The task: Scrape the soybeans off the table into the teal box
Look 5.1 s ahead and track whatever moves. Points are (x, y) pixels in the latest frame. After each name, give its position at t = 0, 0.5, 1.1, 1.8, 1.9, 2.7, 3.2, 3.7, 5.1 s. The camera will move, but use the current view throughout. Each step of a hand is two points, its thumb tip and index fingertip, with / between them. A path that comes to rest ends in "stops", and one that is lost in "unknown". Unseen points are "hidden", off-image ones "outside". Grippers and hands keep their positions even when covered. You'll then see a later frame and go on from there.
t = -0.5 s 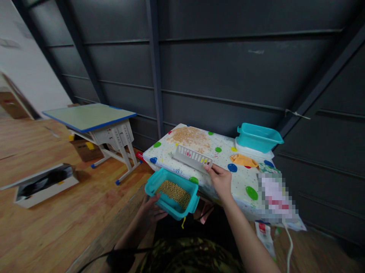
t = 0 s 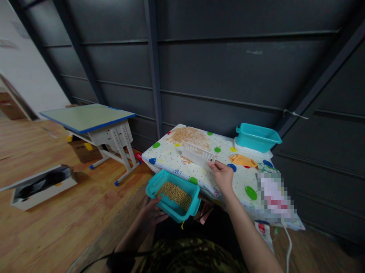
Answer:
white slotted plastic scraper: (198, 155) (195, 153) (194, 155) (194, 157) (194, 157) (192, 161) (193, 163) (192, 167) (204, 174)
right hand: (209, 161)/(208, 168) (206, 161)/(205, 166) (206, 160)/(206, 165) (205, 163)/(204, 164) (205, 163)/(204, 165) (204, 166)/(206, 173) (205, 171)/(203, 173) (204, 174)/(203, 178) (217, 184)/(216, 182)

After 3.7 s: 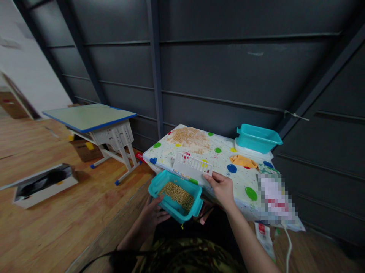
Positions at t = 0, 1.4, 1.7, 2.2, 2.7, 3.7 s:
teal plastic box with soybeans: (176, 196) (178, 197) (178, 198) (178, 201) (177, 205) (180, 206)
white slotted plastic scraper: (192, 167) (205, 174) (206, 170) (220, 143) (218, 143) (206, 146)
left hand: (164, 194)/(160, 191) (166, 195)/(161, 193) (166, 196)/(162, 194) (166, 198)/(161, 196) (166, 205)/(162, 201) (167, 203)/(163, 201)
right hand: (205, 174)/(203, 178) (217, 184)/(216, 182) (220, 179)/(219, 178) (228, 145)/(227, 151) (223, 147)/(222, 149) (214, 149)/(214, 151)

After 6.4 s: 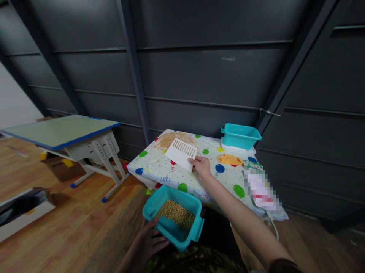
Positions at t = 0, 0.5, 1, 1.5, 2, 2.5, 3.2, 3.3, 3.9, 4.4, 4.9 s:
teal plastic box with soybeans: (173, 215) (174, 217) (175, 219) (176, 218) (178, 219) (184, 220) (186, 218) (186, 217) (182, 213) (182, 214) (179, 212)
white slotted plastic scraper: hidden hidden (213, 147) (206, 152) (209, 158) (213, 167) (212, 180) (211, 180) (206, 186) (210, 179) (202, 186)
left hand: (159, 216)/(157, 216) (161, 218)/(159, 218) (161, 219)/(159, 220) (162, 219)/(161, 220) (163, 219)/(161, 219) (169, 220)/(165, 218) (171, 217)/(167, 216) (172, 217)/(167, 215) (169, 215)/(164, 213) (168, 215)/(164, 213) (165, 213)/(161, 211)

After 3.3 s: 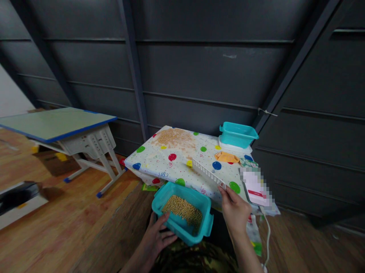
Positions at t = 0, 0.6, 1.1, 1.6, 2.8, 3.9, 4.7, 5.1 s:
teal plastic box with soybeans: (182, 212) (179, 208) stops
white slotted plastic scraper: (208, 176) (203, 182) (207, 175) (199, 182) (198, 153) (196, 154) (195, 156) (193, 157)
left hand: (169, 211)/(164, 210) (166, 209)/(161, 208) (165, 209)/(160, 208) stops
right hand: (222, 187)/(219, 185) (218, 195)/(215, 193) (220, 189)/(220, 189) (212, 193)/(211, 192) (210, 157)/(213, 164) (207, 158)/(208, 161) (206, 160)/(207, 163) (205, 161)/(206, 163)

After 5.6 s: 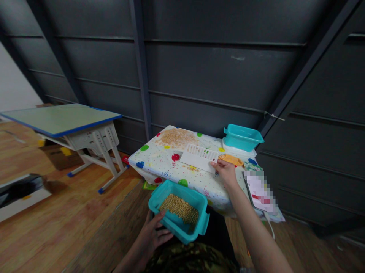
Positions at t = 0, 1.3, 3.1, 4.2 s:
teal plastic box with soybeans: (179, 210) (179, 210) hidden (172, 204)
white slotted plastic scraper: (199, 158) (196, 164) (193, 177) (189, 184)
right hand: (210, 162)/(210, 163) (207, 169)/(210, 173) (205, 191)/(200, 196) (201, 199)/(194, 205)

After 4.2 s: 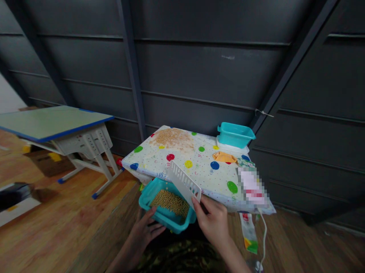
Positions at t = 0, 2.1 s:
white slotted plastic scraper: (183, 183) (194, 145)
right hand: (195, 197)/(189, 203) (200, 150)/(200, 154)

